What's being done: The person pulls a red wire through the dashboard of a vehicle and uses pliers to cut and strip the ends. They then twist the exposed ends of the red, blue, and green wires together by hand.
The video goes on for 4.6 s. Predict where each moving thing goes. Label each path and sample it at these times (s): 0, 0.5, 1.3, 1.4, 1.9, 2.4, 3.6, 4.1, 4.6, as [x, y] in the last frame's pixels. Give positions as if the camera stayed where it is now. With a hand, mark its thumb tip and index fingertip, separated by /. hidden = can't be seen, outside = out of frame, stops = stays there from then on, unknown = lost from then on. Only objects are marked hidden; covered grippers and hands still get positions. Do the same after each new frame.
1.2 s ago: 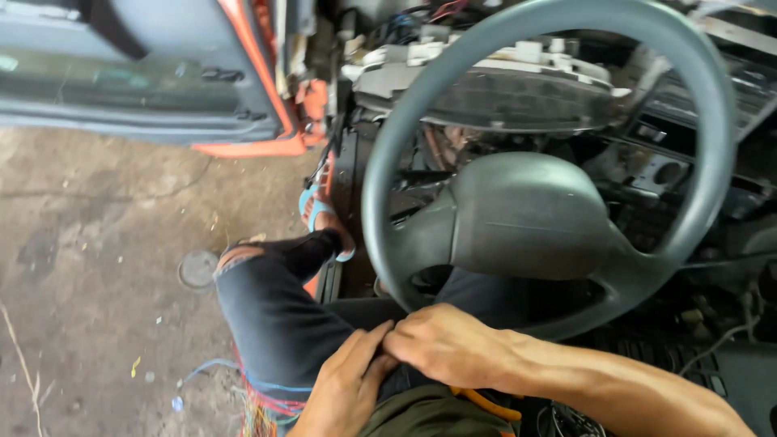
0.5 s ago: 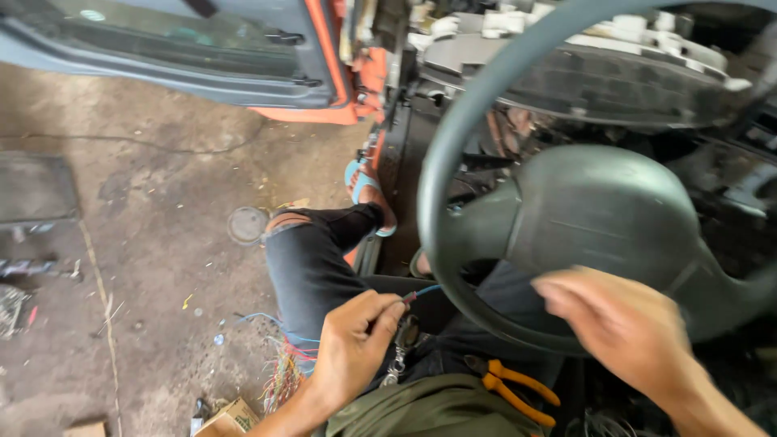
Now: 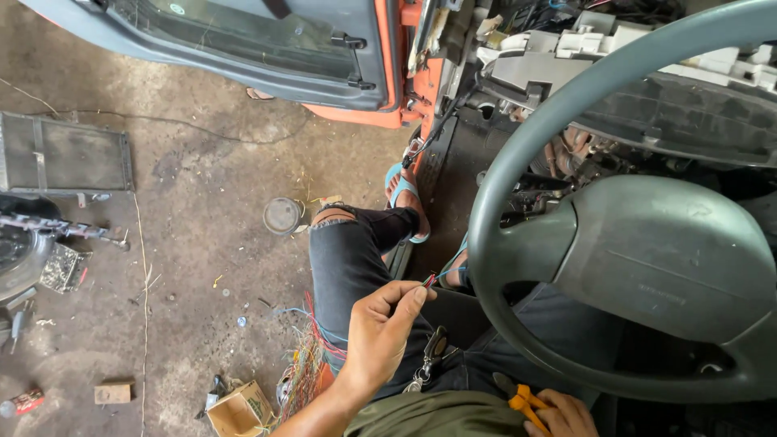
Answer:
orange-handled cutting pliers: [524, 401] [476, 345] [480, 344] [481, 350] [478, 353] [484, 345] [516, 408] stops
bunch of thin colored wires: [340, 350] [330, 359] [341, 367] [342, 369] [344, 379] [341, 371] [373, 383] stops
left hand: [422, 294]/[432, 295] [416, 308]/[425, 305] [438, 324]/[446, 327] [440, 329]/[449, 330] [441, 339]/[451, 337] [433, 333]/[442, 334] [465, 337]/[464, 329] [469, 333]/[470, 335] [464, 329]/[465, 330]
right hand: [529, 419]/[539, 410] [482, 365]/[469, 343] [481, 360]/[478, 357] [472, 374]/[474, 333] [465, 372]/[457, 330] [473, 359]/[472, 352] [496, 315]/[486, 311] [488, 318]/[483, 312] [502, 319]/[494, 315]

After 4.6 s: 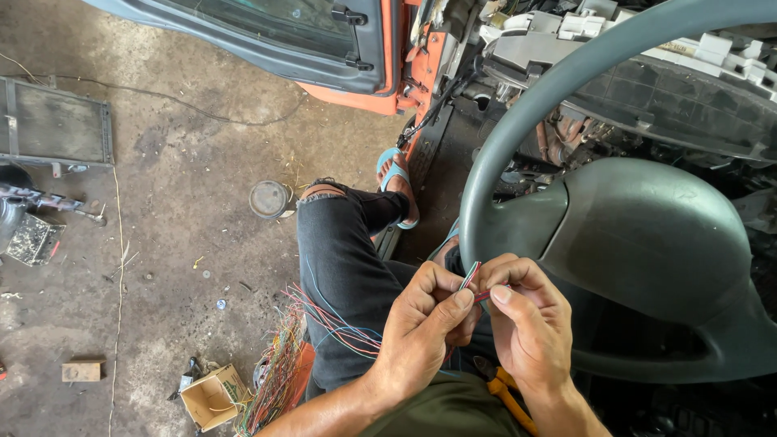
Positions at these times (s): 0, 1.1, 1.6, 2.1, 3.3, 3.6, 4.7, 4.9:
orange-handled cutting pliers: [501, 386] [501, 386] [506, 385] [609, 330] [569, 256] [574, 259] [562, 257] [562, 267]
bunch of thin colored wires: [370, 346] [421, 346] [379, 334] [380, 351] [378, 345] [378, 342] [382, 346] [382, 350]
left hand: [462, 295]/[462, 297] [439, 299]/[443, 294] [468, 278]/[484, 268] [481, 305]/[491, 307] [473, 290]/[488, 302] [466, 282]/[482, 294] [471, 292]/[485, 297] [480, 300]/[495, 300]
right hand: [499, 288]/[491, 284] [560, 337]/[535, 327] [513, 399]/[524, 404] [531, 321]/[535, 304] [500, 286]/[497, 277] [502, 283]/[496, 274] [498, 286]/[493, 279] [495, 287]/[492, 280]

